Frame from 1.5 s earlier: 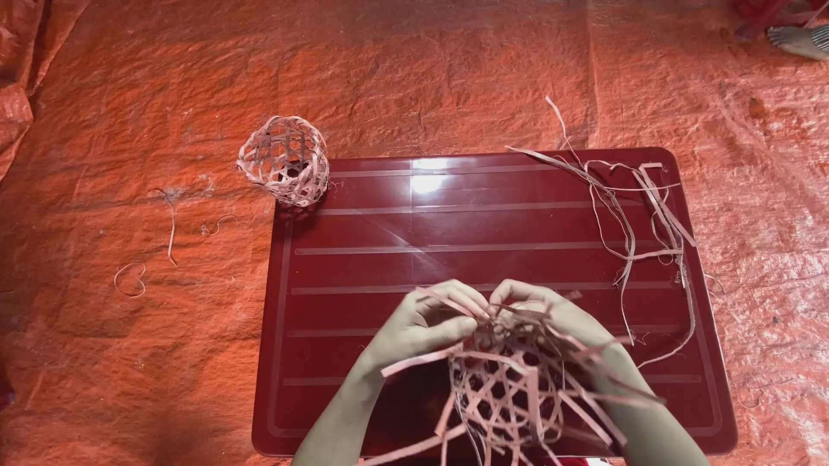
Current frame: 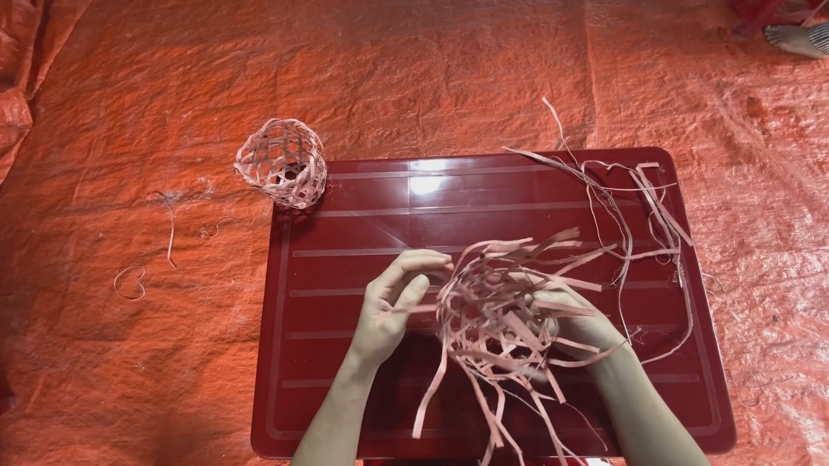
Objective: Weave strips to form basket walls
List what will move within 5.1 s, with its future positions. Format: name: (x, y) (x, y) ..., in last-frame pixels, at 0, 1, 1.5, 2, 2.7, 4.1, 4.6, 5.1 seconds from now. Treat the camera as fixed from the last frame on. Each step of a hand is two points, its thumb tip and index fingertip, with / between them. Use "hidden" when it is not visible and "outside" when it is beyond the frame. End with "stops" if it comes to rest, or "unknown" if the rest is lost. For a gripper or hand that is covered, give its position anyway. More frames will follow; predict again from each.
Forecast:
unfinished woven basket with loose strip ends: (499, 315) (472, 276) (479, 278) (480, 279) (494, 280) (472, 281) (476, 278) (479, 281)
left hand: (425, 274)/(447, 258) (447, 299)/(451, 286) (490, 317)/(490, 316) (486, 322)/(498, 302) (489, 330)/(509, 327) (443, 308)/(433, 275) (455, 324)/(468, 324) (472, 340)/(473, 345)
right hand: (533, 296)/(505, 277) (514, 289)/(506, 280) (506, 333)/(516, 312) (514, 328)/(512, 318) (528, 326)/(526, 316) (525, 278)/(497, 277) (521, 296)/(510, 253) (516, 327)/(525, 261)

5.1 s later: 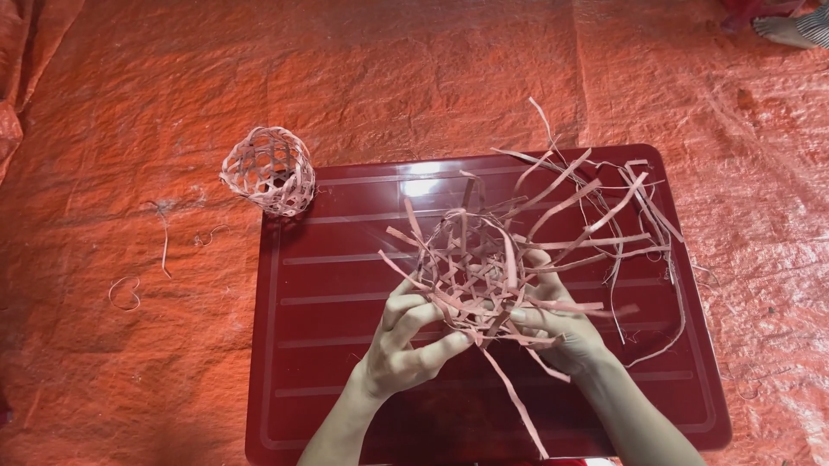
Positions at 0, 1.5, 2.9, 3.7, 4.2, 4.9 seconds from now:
unfinished woven basket with loose strip ends: (473, 274) (458, 281) (463, 317) (464, 333) (470, 328) (493, 331)
left hand: (468, 333)/(467, 337) (405, 295)/(411, 264) (410, 281)/(437, 254) (417, 282)/(452, 260) (413, 282)/(451, 268) (432, 283)/(477, 258)
right hand: (510, 319)/(518, 254) (491, 326)/(510, 251) (515, 333)/(505, 274) (519, 330)/(493, 275) (520, 316)/(495, 267) (534, 297)/(498, 269)

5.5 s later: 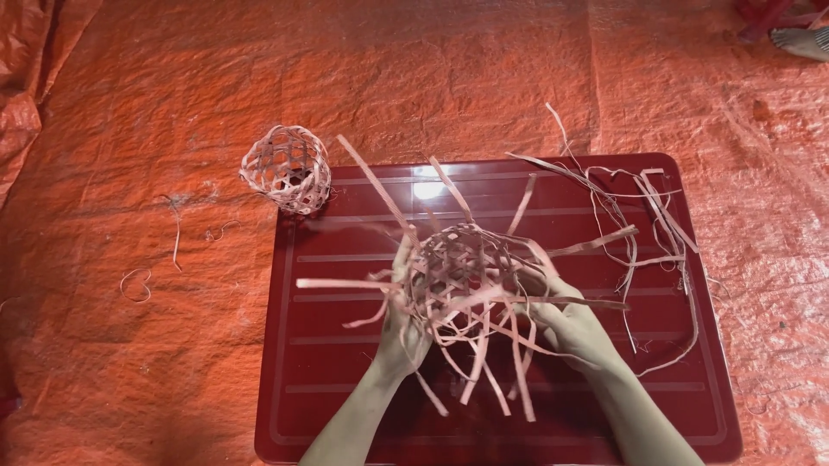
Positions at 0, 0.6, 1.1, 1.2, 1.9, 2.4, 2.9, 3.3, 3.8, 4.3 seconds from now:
unfinished woven basket with loose strip ends: (466, 281) (491, 282) (489, 318) (485, 321) (478, 323) (478, 322) (479, 328) (478, 323) (479, 329) (484, 329)
left hand: (407, 294)/(439, 244) (430, 291)/(430, 240) (453, 299)/(480, 258) (445, 294)/(472, 264) (439, 298)/(461, 258) (442, 302)/(462, 267) (438, 304)/(455, 274) (428, 299)/(457, 273) (440, 303)/(462, 277) (437, 300)/(466, 278)
right hand: (526, 302)/(516, 265) (551, 282)/(539, 252) (535, 282)/(523, 266) (532, 287)/(521, 273) (523, 304)/(520, 274) (516, 306)/(511, 280) (519, 306)/(505, 286) (521, 307)/(516, 288) (521, 303)/(509, 281) (520, 305)/(507, 296)

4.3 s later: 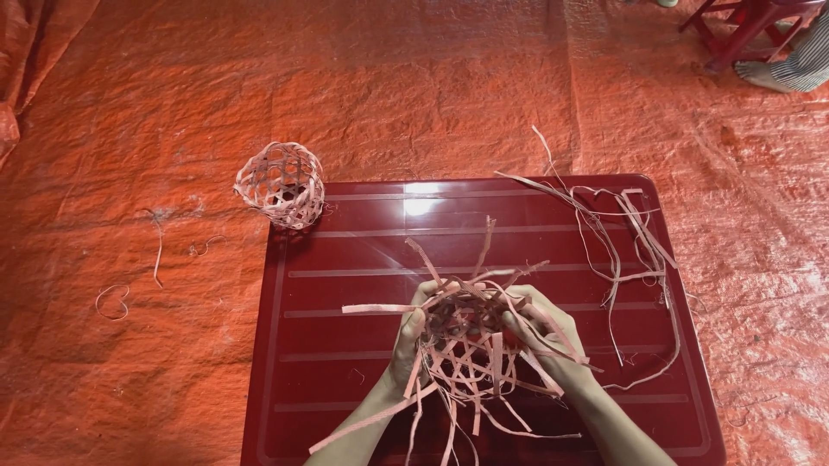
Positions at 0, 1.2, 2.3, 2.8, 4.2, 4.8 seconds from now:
unfinished woven basket with loose strip ends: (468, 339) (467, 308) (477, 308) (463, 272) (476, 273) (481, 272)
left hand: (422, 310)/(450, 290) (420, 290)/(428, 252) (430, 294)/(442, 252) (413, 281)/(418, 254) (424, 281)/(428, 259) (436, 285)/(438, 251)
right hand: (502, 315)/(490, 307) (511, 323)/(488, 283) (527, 305)/(515, 292) (507, 317)/(508, 269) (511, 315)/(516, 290) (516, 314)/(524, 304)

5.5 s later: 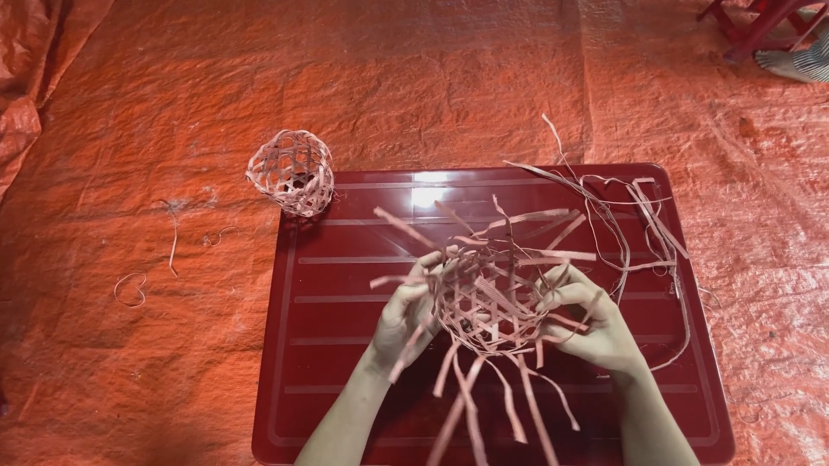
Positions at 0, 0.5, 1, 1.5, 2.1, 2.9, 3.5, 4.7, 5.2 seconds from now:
unfinished woven basket with loose strip ends: (490, 295) (480, 287) (478, 270) (489, 275) (495, 281) (491, 314) (490, 340) (483, 292) (485, 295)
left hand: (422, 288)/(443, 252) (434, 279)/(435, 245) (428, 273)/(429, 240) (431, 275)/(436, 244) (439, 281)/(446, 244) (441, 297)/(456, 270) (449, 297)/(472, 280) (433, 293)/(442, 261) (446, 298)/(452, 261)
right hand: (541, 330)/(540, 307) (536, 307)/(549, 270) (536, 307)/(526, 267) (528, 300)/(517, 256) (532, 303)/(525, 267) (538, 311)/(520, 285) (537, 312)/(515, 292) (550, 309)/(531, 272) (543, 316)/(529, 268)

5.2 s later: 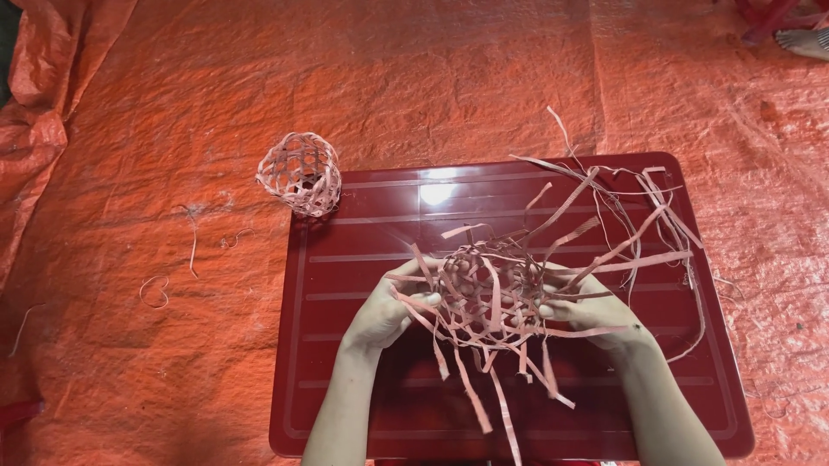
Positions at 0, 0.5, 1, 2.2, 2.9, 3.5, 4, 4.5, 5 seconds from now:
unfinished woven basket with loose strip ends: (490, 294) (487, 313) (491, 326) (485, 290) (487, 297) (481, 301) (486, 308) (493, 312) (502, 312)
left hand: (448, 297)/(454, 260) (434, 292)/(459, 265) (445, 298)/(471, 274) (431, 276)/(437, 264) (440, 282)/(445, 268) (430, 273)/(451, 254) (445, 287)/(453, 264) (430, 263)/(466, 259) (461, 300)/(459, 265)
right hand: (549, 314)/(536, 266) (552, 318)/(534, 274) (538, 324)/(517, 285) (546, 314)/(528, 271) (547, 317)/(532, 277) (519, 317)/(506, 285) (522, 320)/(509, 295) (545, 296)/(529, 276) (545, 291)/(533, 282)

